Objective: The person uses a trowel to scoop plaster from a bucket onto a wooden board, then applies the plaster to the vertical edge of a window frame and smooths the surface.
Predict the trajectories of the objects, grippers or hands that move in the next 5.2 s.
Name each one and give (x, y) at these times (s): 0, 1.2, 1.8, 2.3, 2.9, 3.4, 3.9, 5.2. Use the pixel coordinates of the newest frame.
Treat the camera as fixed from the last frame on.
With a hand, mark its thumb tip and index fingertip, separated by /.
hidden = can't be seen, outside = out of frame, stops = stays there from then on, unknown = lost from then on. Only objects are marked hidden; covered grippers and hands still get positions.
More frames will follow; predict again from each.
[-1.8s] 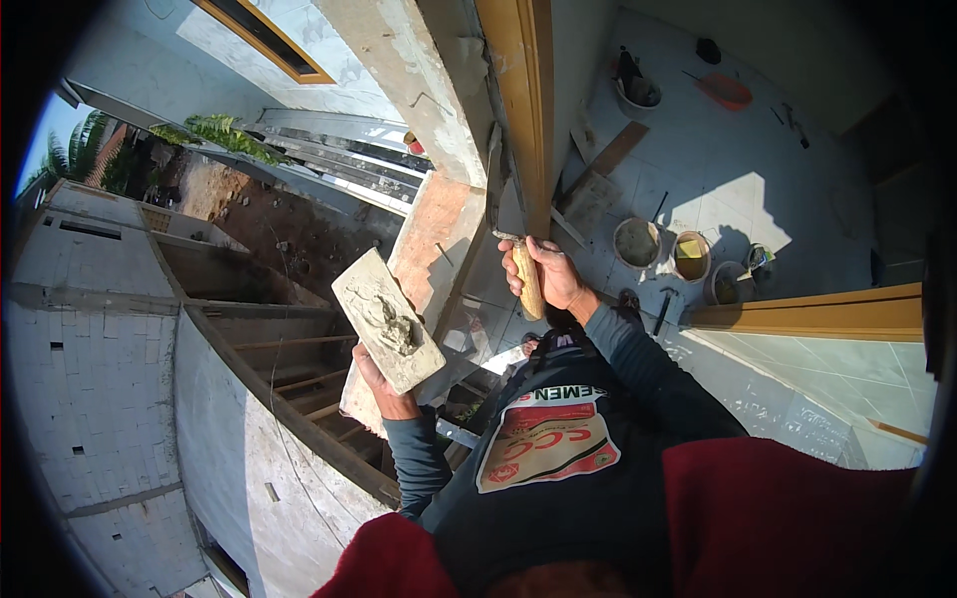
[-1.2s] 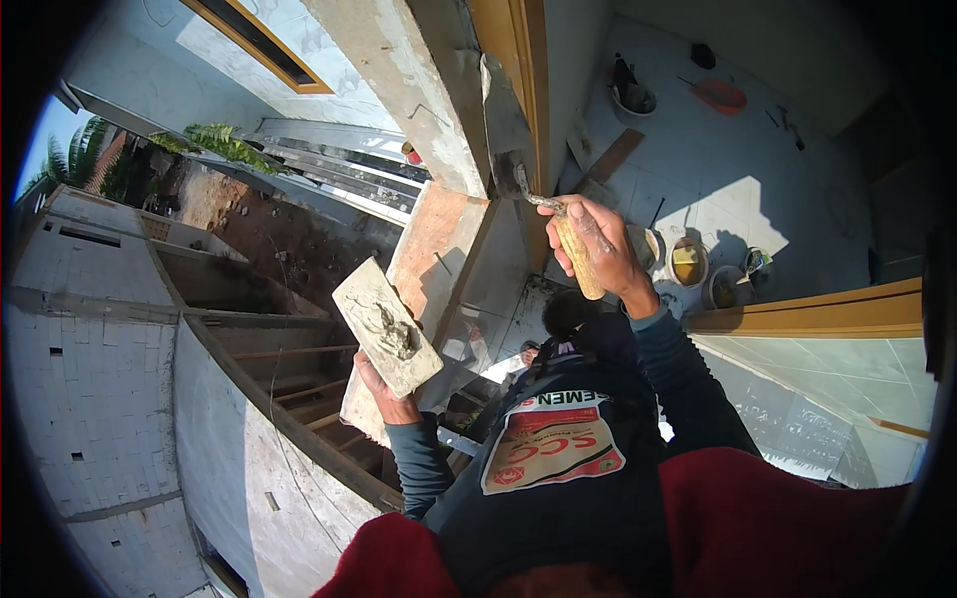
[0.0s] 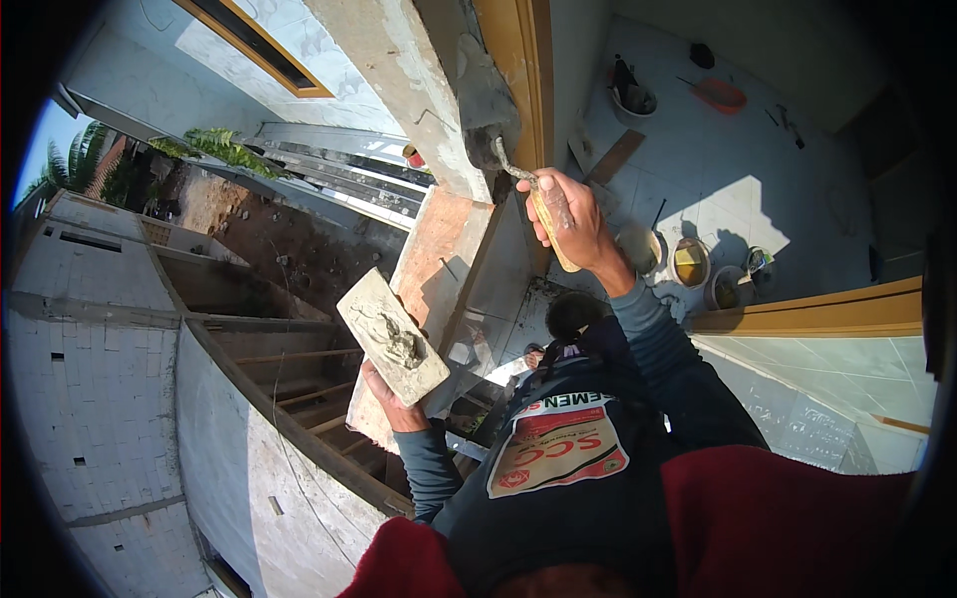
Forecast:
metal trowel with wooden handle: (505, 161) (509, 255) (525, 278) (500, 242) (532, 242) (525, 239) (508, 240) (583, 244)
rectangular wooden plastering board: (392, 336) (391, 338) (393, 340) (390, 341) (391, 338) (397, 350) (444, 404) (521, 270)
left hand: (382, 349)/(389, 305) (383, 350)/(394, 304) (383, 348)/(393, 305) (383, 351)/(389, 310) (380, 354)/(388, 307) (382, 363)/(388, 322) (425, 412)/(424, 375) (506, 283)/(516, 253)
right hand: (550, 181)/(526, 194) (532, 258)/(516, 274) (549, 281)/(528, 302) (532, 243)/(511, 263) (572, 237)/(542, 276) (542, 239)/(533, 262) (521, 245)/(520, 263) (616, 258)/(618, 248)

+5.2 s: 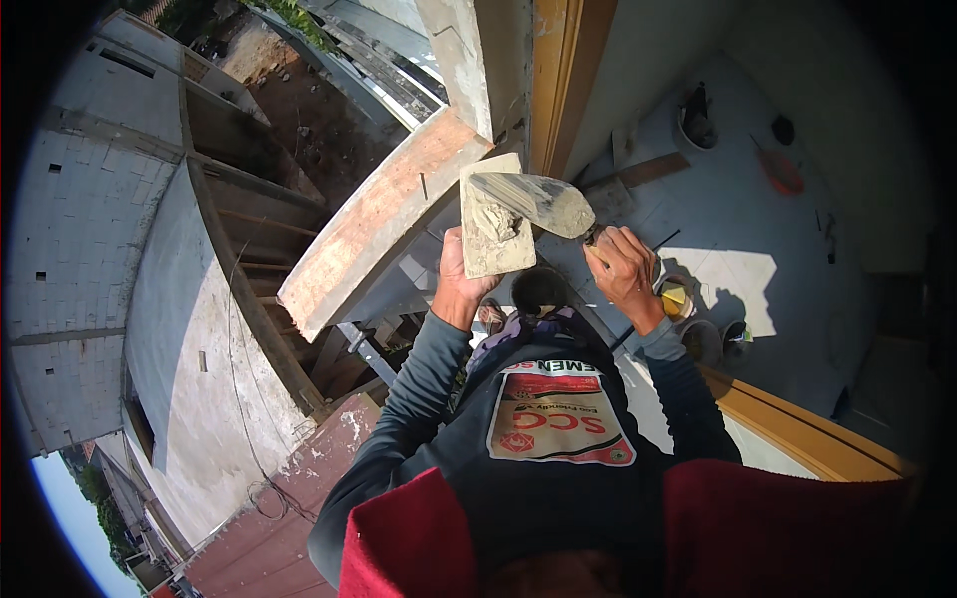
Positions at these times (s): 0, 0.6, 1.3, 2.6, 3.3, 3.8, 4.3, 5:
metal trowel with wooden handle: (568, 221) (622, 191) (600, 215) (503, 215) (502, 183) (507, 237) (494, 217) (488, 233)
rectangular wooden plastering board: (496, 217) (490, 213) (503, 222) (426, 352) (456, 379) (437, 354) (395, 318) (378, 326)
left hand: (477, 222)/(500, 199) (467, 210)/(495, 195) (473, 222)/(505, 211) (407, 348)/(419, 314) (431, 379)/(443, 344) (415, 351)/(432, 318) (384, 312)/(402, 279) (368, 321)/(388, 286)
right hand: (594, 250)/(600, 242) (664, 221)/(664, 202) (611, 251)/(618, 245) (515, 227)/(504, 232) (517, 191)/(504, 203) (520, 244)/(508, 254) (516, 227)/(495, 239) (510, 239)/(486, 254)

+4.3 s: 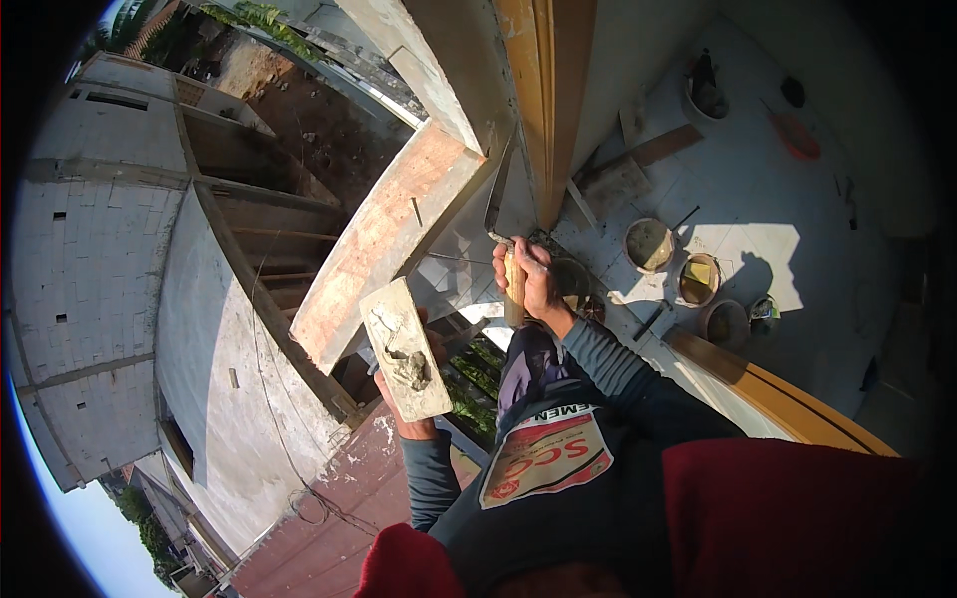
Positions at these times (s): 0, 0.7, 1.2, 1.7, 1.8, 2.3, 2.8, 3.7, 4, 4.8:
metal trowel with wooden handle: (496, 232) (490, 253) (477, 201) (484, 236) (493, 245) (457, 215) (485, 250) (447, 229) (497, 256) (487, 252)
rectangular wooden plastering board: (405, 350) (390, 358) (391, 351) (389, 347) (388, 349) (386, 355) (380, 350) (386, 349) (385, 354) (392, 350)
left hand: (393, 346)/(408, 309) (379, 356)/(395, 317) (378, 350)/(391, 310) (374, 346)/(386, 307) (374, 348)/(389, 310) (371, 350)/(386, 313) (365, 349)/(382, 312) (371, 350)/(382, 312) stops
right hand: (520, 241)/(500, 254) (513, 257)/(491, 275) (500, 201)/(482, 213) (517, 237)/(482, 270) (523, 244)/(494, 276) (476, 214)/(453, 234) (508, 251)/(485, 275) (488, 224)/(454, 260) (517, 248)/(498, 277) (502, 245)/(484, 270)

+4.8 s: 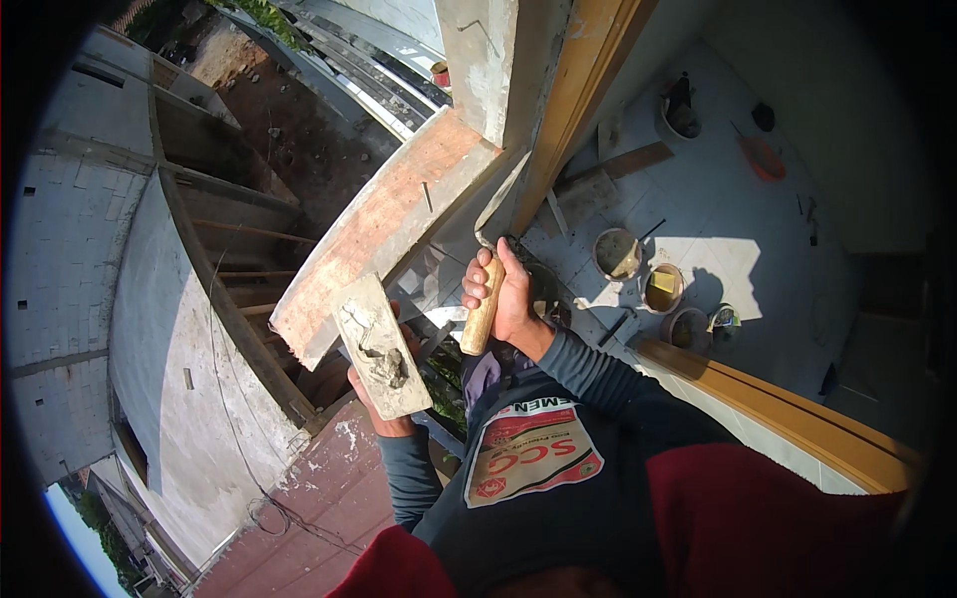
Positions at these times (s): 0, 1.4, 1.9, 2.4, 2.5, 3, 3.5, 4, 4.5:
metal trowel with wooden handle: (487, 244) (560, 132) (671, 201) (635, 160) (652, 102) outside (550, 15) outside outside
rectangular wooden plastering board: (383, 345) (407, 191) (467, 140) (523, 196) (528, 203) (386, 238) (363, 225) (359, 236) (356, 253)
left hand: (363, 347)/(371, 305) (381, 213)/(403, 171) (428, 155)/(451, 112) (454, 184)/(515, 131) (462, 214)/(524, 141) (344, 256)/(380, 192) (330, 245)/(356, 204) (327, 256)/(353, 219) (324, 272)/(344, 237)
right hand: (503, 238)/(484, 262) (582, 214)/(581, 200) (672, 280)/(694, 252) (691, 220)/(711, 200) (689, 186)/(719, 167) outside (634, 80)/(553, 92) (580, 27)/(506, 49) (758, 4)/outside

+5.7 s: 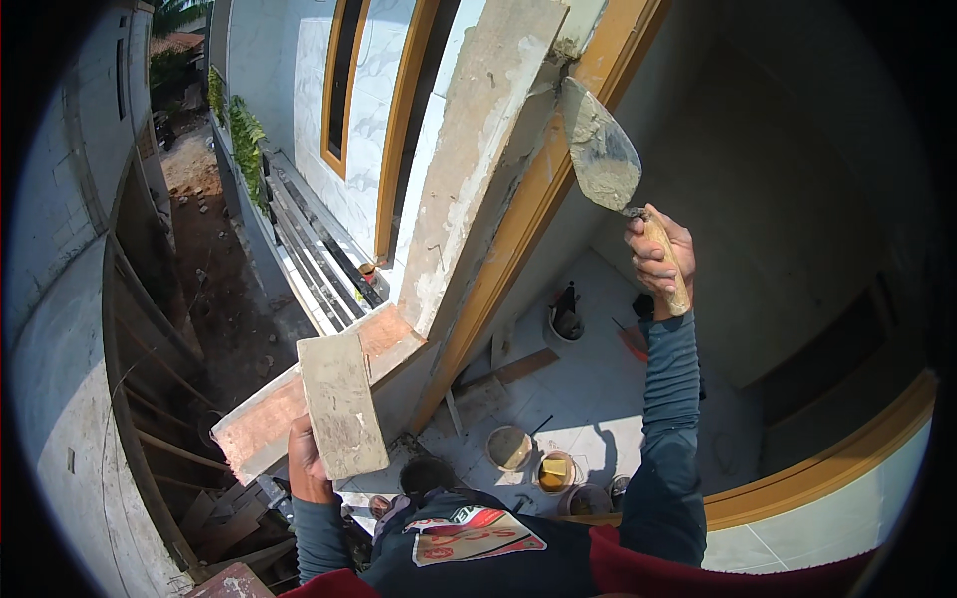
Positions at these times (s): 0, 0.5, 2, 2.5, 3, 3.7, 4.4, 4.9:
metal trowel with wooden handle: (624, 197) (619, 197) (533, 202) (489, 194) (466, 218) (519, 199) (476, 214) (497, 215)
rectangular wooden plastering board: (342, 405) (349, 405) (275, 406) (281, 404) (279, 403) (279, 399) (280, 400) (277, 407)
left hand: (317, 412)/(336, 388) (324, 413)/(345, 388) (266, 415)/(278, 394) (267, 413)/(280, 395) (264, 409)/(277, 392) (266, 408)/(279, 389) (265, 411)/(277, 390) (260, 415)/(273, 395)
right hand: (653, 205)/(642, 222) (647, 211)/(634, 229) (574, 238)/(534, 230) (512, 226)/(478, 233) (504, 251)/(472, 259) (545, 236)/(507, 240) (515, 241)/(480, 256) (529, 240)/(493, 251)

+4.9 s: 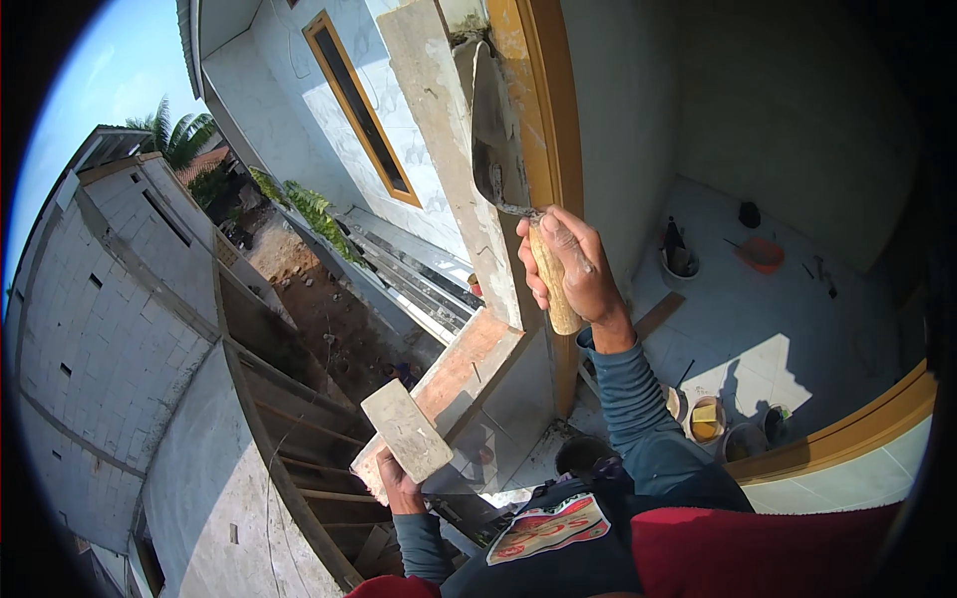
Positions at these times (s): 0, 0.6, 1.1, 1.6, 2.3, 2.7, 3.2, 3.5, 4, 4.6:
metal trowel with wooden handle: (508, 202) (493, 185) (480, 191) (496, 166) (510, 201) (510, 243) (501, 255) (503, 180) (511, 284) (514, 270)
rectangular wooden plastering board: (407, 431) (407, 428) (409, 431) (407, 435) (409, 422) (403, 440) (413, 421) (412, 433) (397, 448) (409, 434)
right hand: (546, 212)/(524, 235) (519, 207)/(503, 231) (526, 197)/(509, 225) (523, 178)/(510, 204) (541, 226)/(526, 246) (533, 261)/(521, 279) (533, 282)/(516, 294) (531, 199)/(522, 226) (529, 303)/(519, 319) (536, 293)/(525, 305)

